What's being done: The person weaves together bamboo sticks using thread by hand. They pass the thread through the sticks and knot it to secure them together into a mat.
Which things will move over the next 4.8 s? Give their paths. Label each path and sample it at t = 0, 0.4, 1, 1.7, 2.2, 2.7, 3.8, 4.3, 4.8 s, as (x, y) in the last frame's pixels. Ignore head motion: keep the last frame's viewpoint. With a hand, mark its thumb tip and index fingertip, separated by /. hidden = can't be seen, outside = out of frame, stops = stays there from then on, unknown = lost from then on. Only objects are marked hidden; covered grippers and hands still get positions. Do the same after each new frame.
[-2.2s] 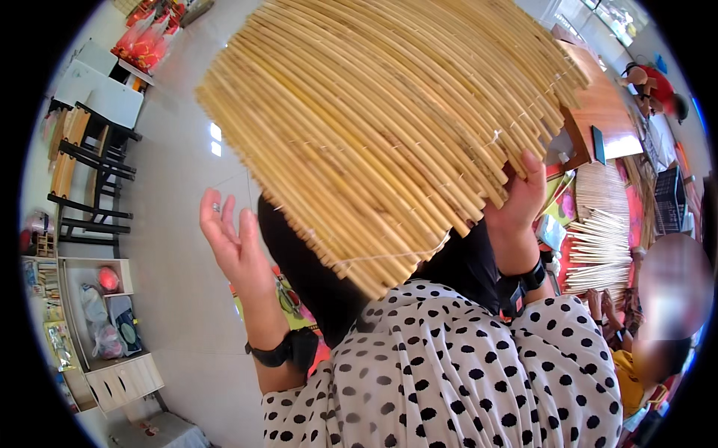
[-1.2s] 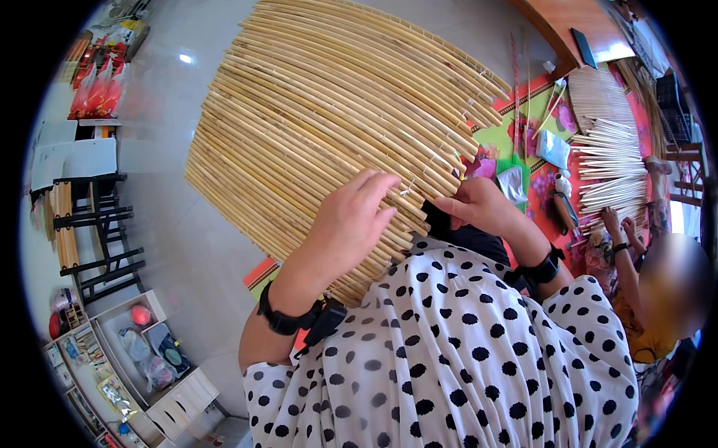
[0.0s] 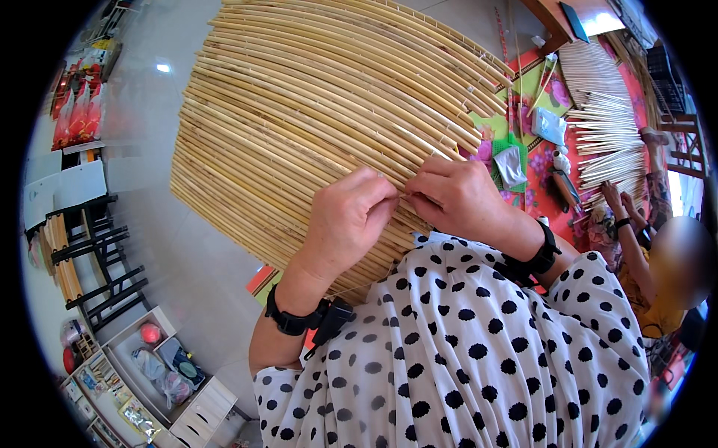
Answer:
white thread: (403, 195) (403, 192) (405, 188) (403, 185) (401, 188) (398, 187) (404, 191) (412, 188) (413, 184)
left hand: (395, 200)/(392, 196) (398, 199)/(397, 191) (394, 198)/(394, 189) (398, 196)/(400, 181) (386, 193)/(387, 185) (391, 189)/(386, 184) (385, 197)/(385, 184) (410, 198)/(406, 190) (409, 195)/(406, 187)
right hand: (414, 199)/(411, 191) (412, 199)/(410, 189) (420, 195)/(415, 183) (417, 194)/(414, 186) (417, 194)/(413, 185) (406, 196)/(408, 190) (420, 191)/(426, 187) (418, 196)/(417, 185) (428, 188)/(418, 178)

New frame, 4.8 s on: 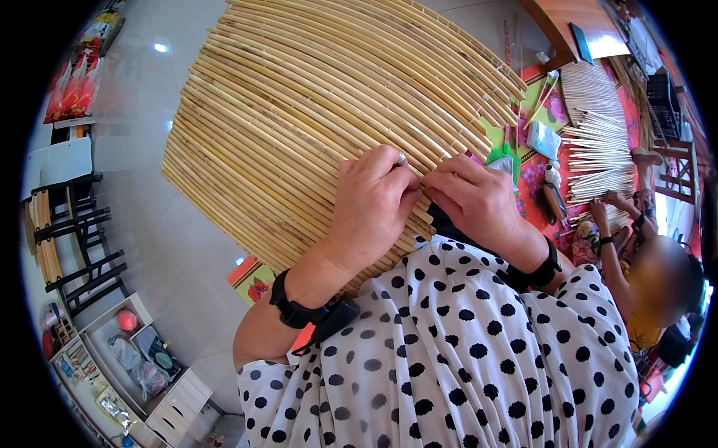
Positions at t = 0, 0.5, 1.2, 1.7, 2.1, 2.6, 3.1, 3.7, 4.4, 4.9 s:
left hand: (413, 196)/(411, 187) (413, 199)/(410, 193) (412, 191)/(405, 179) (413, 193)/(409, 186) (406, 201)/(401, 189) (414, 199)/(412, 190) (402, 189)/(400, 183) stops
right hand: (433, 190)/(426, 180) (425, 188)/(426, 179) (416, 196)/(417, 189) (415, 196)/(416, 189) (421, 194)/(420, 187) (424, 194)/(423, 189) (431, 182)/(429, 177) (423, 189)/(418, 181) (445, 191)/(441, 184) (443, 197)/(434, 186)

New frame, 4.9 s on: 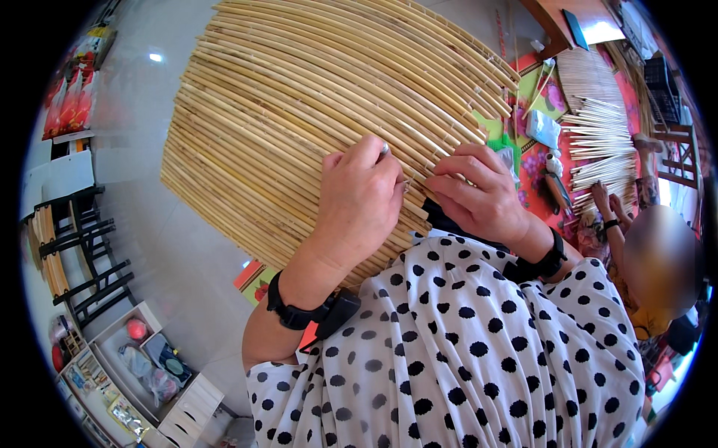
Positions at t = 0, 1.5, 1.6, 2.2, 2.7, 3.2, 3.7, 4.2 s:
bamboo stick mat: (325, 109) (316, 147) (315, 147) (305, 159) (312, 155) (320, 162) (325, 131) (322, 118)
white thread: (412, 181) (349, 269) (346, 269) (332, 271) (329, 375) (357, 403) (196, 319) (163, 340)
left hand: (398, 184)/(396, 179) (320, 305)/(321, 286) (322, 311)/(321, 293) (320, 314)/(329, 303) outside outside unknown
right hand: (440, 192)/(430, 181) (459, 182)/(422, 164) (458, 183)/(421, 164) (450, 184)/(412, 160) (444, 186)/(409, 163) (435, 187)/(398, 166) (434, 192)/(403, 170) (434, 190)/(406, 173)

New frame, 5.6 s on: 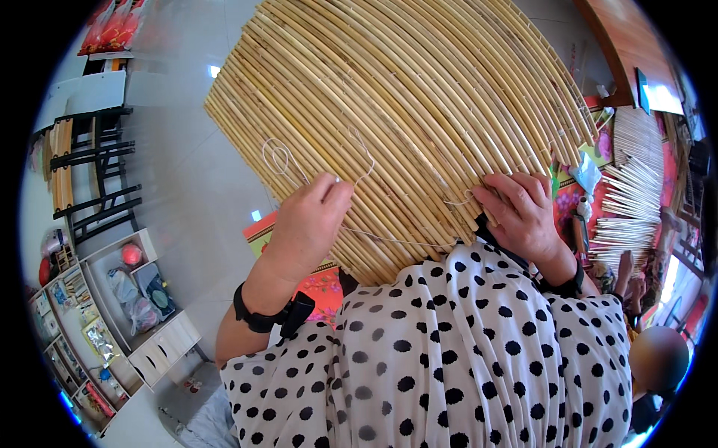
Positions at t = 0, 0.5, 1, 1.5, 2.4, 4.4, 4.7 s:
bamboo stick mat: (398, 112) (396, 115) (397, 115) (405, 103) (423, 96) stops
white thread: (365, 176) (360, 182) (363, 181) (316, 171) (332, 162) stops
left hand: (346, 206)/(344, 197) (338, 206)/(334, 203) (342, 202)/(339, 202) (415, 198)/(429, 189) (441, 197)/(450, 191) stops

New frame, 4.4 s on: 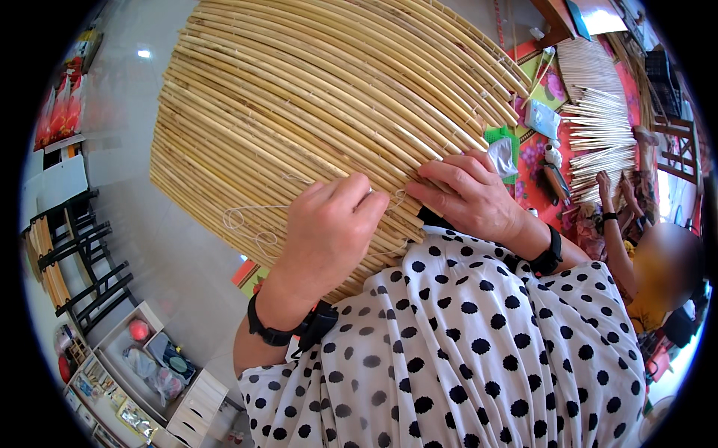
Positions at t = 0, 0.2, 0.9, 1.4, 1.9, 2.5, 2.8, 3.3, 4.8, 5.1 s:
left hand: (371, 208)/(378, 199) (373, 207)/(381, 196) (376, 205)/(383, 199) (375, 207)/(380, 201) (370, 205)/(375, 195) (378, 203)/(380, 195) (376, 205)/(380, 190) (380, 200)/(386, 182) (357, 204)/(359, 195) (371, 209)/(376, 202)

